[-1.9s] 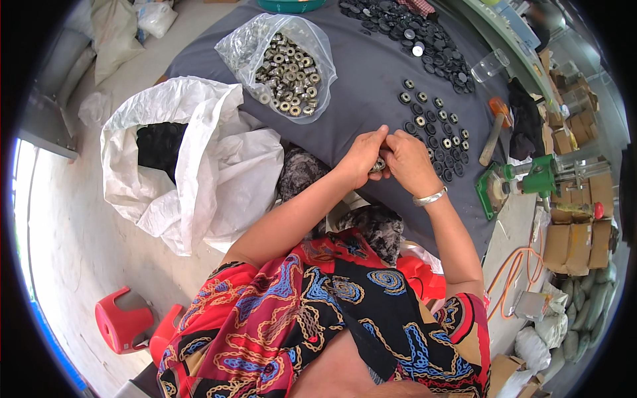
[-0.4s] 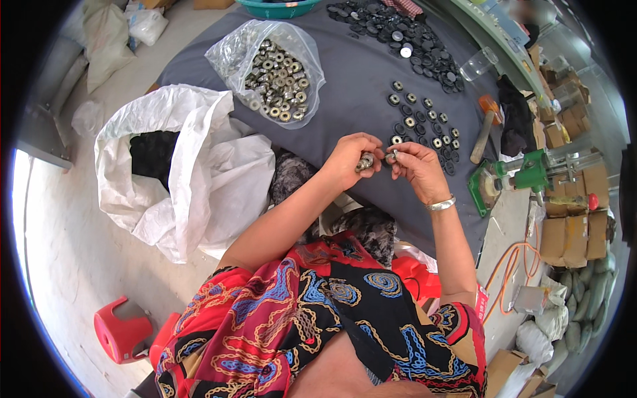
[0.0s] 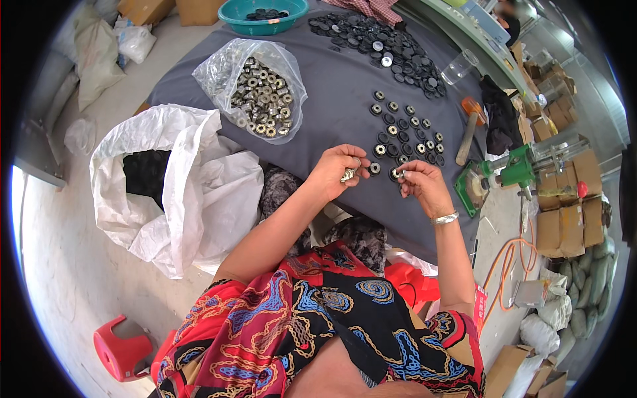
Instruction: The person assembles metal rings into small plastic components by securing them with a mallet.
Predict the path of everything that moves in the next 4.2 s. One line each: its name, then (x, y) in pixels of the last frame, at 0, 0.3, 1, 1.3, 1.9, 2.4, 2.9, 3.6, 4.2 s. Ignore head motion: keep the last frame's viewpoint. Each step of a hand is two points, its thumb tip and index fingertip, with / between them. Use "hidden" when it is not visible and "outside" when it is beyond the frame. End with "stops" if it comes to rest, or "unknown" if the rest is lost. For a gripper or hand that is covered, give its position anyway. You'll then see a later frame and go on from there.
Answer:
handful of metal rings: (348, 174) (350, 170) (349, 171) (348, 170) (348, 172) (350, 174) (352, 169) (356, 193) (349, 176)
metal ring: (397, 173) (424, 193) (396, 173) stops
metal ring: hidden hidden hidden hidden (388, 153) (417, 160) stops
left hand: (358, 163)/(362, 153) (357, 145)/(361, 154) (358, 143)/(364, 154) (355, 141)/(365, 145) (357, 151)/(366, 150) (359, 160)/(364, 152) (357, 154)/(364, 151) (366, 148)/(373, 162) (356, 144)/(365, 155)
right hand: (406, 172)/(400, 168) (426, 189)/(422, 188) (426, 123)/(421, 118) (360, 155)/(356, 146) (387, 157)/(387, 149) (418, 165)/(420, 156) (415, 163)/(419, 155) (363, 183)/(364, 173) (417, 177)/(418, 168)

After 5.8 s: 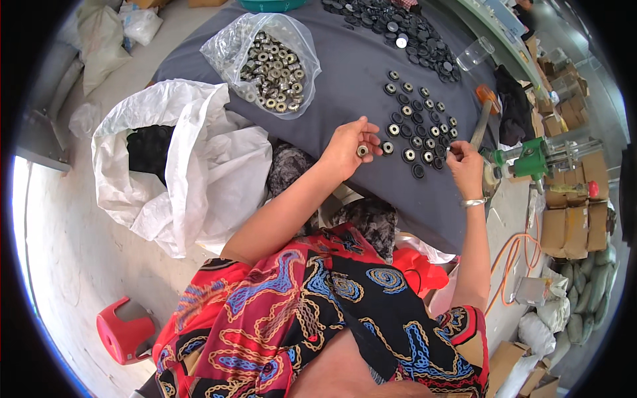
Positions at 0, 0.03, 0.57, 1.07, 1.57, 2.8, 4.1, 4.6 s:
metal ring: (362, 150) (362, 150) (362, 150) (360, 150) hidden (455, 141) stops
left hand: (361, 118)/(376, 131) (362, 118)/(376, 131) (364, 121)/(376, 132) (360, 117)/(376, 129) (366, 122)/(380, 132) (362, 122)/(361, 123) (366, 131)/(365, 131) (366, 129)/(365, 129)
right hand: (449, 153)/(452, 146) (448, 153)/(451, 147) (441, 152)/(443, 147) (413, 149)/(414, 139) (370, 164)/(368, 152) (454, 147)/(456, 140) (447, 84)/(445, 78) (437, 74)/(436, 73)

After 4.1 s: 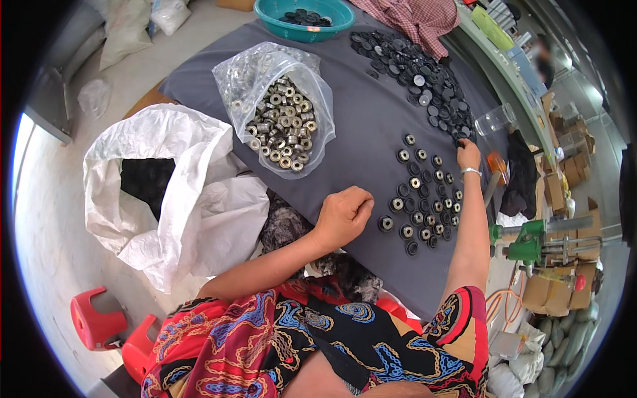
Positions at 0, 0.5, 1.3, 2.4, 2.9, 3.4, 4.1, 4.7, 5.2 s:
metal ring: hidden hidden (295, 139) (347, 142) (349, 164) (459, 197) (449, 226) stops
left hand: (369, 201)/(368, 201) (370, 200)/(369, 200) (368, 200)/(365, 198) (372, 200)/(370, 199) (369, 203)/(368, 203) (367, 205)/(366, 205) (366, 203)/(365, 205) (369, 199)/(369, 199) (359, 192)/(354, 195)
right hand: (461, 147)/(460, 139) (453, 136)/(453, 135) (306, 139)/(303, 128) (350, 146)/(346, 138) (353, 167)/(350, 159) (459, 201)/(462, 192) (447, 230)/(450, 223) (461, 233)/(462, 228) (486, 199)/(492, 203)

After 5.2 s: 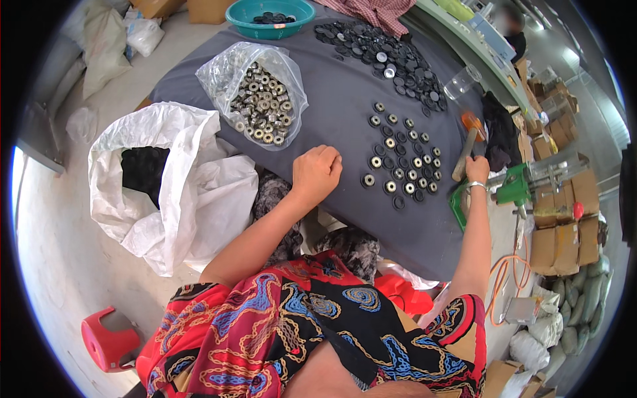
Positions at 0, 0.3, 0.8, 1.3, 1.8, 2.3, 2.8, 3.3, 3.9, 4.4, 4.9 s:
orange-headed mallet: (468, 144) (466, 141) (479, 135) (404, 141) (403, 140) (405, 123) (418, 135) (421, 143) (429, 142) (430, 158) (444, 160)
right hand: (466, 156)/(474, 160) (457, 149)/(465, 153) (470, 146)/(475, 134) (405, 164)/(408, 129) (405, 158)/(407, 124) (404, 137)/(408, 107) (418, 152)/(424, 120) (418, 159)/(424, 132) (430, 153)/(439, 128) (428, 174)/(436, 145) (439, 173)/(449, 147)

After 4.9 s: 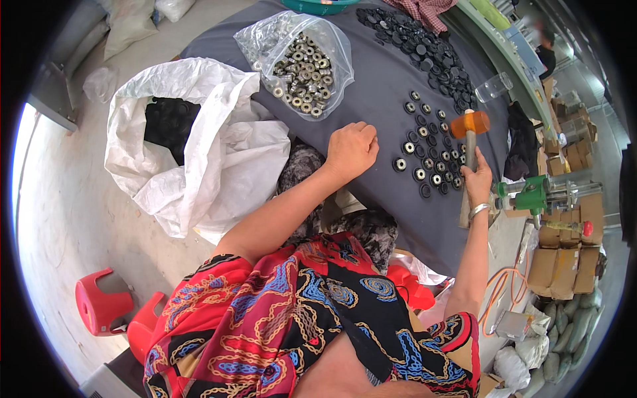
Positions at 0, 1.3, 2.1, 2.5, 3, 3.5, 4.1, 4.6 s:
orange-headed mallet: (470, 157) (485, 176) (480, 181) (469, 181) (464, 183) (463, 196) (460, 209) (467, 216)
right hand: (463, 169)/(475, 146) (474, 190)/(489, 169) (471, 196)/(488, 173) (463, 194)/(478, 171) (456, 203)/(470, 177) (452, 216)/(469, 190) (452, 227)/(469, 201) (460, 230)/(479, 207)

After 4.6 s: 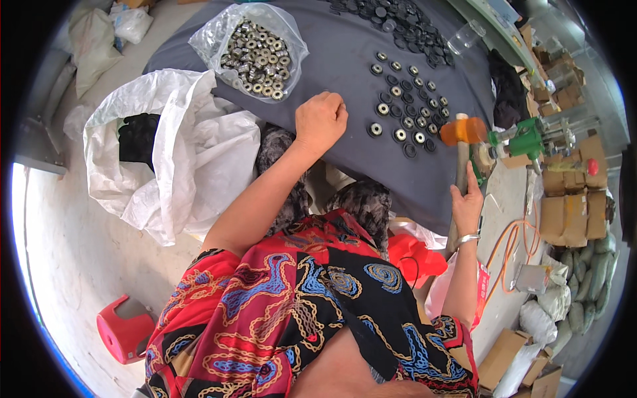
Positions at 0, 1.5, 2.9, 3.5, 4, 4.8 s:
orange-headed mallet: (462, 172) (440, 143) (426, 165) (480, 151) (453, 148) (473, 98)
right hand: (457, 188)/(472, 161) (435, 172)/(448, 136) (426, 194)/(436, 159) (470, 166)/(489, 143) (448, 168)/(462, 138) (469, 100)/(472, 104)

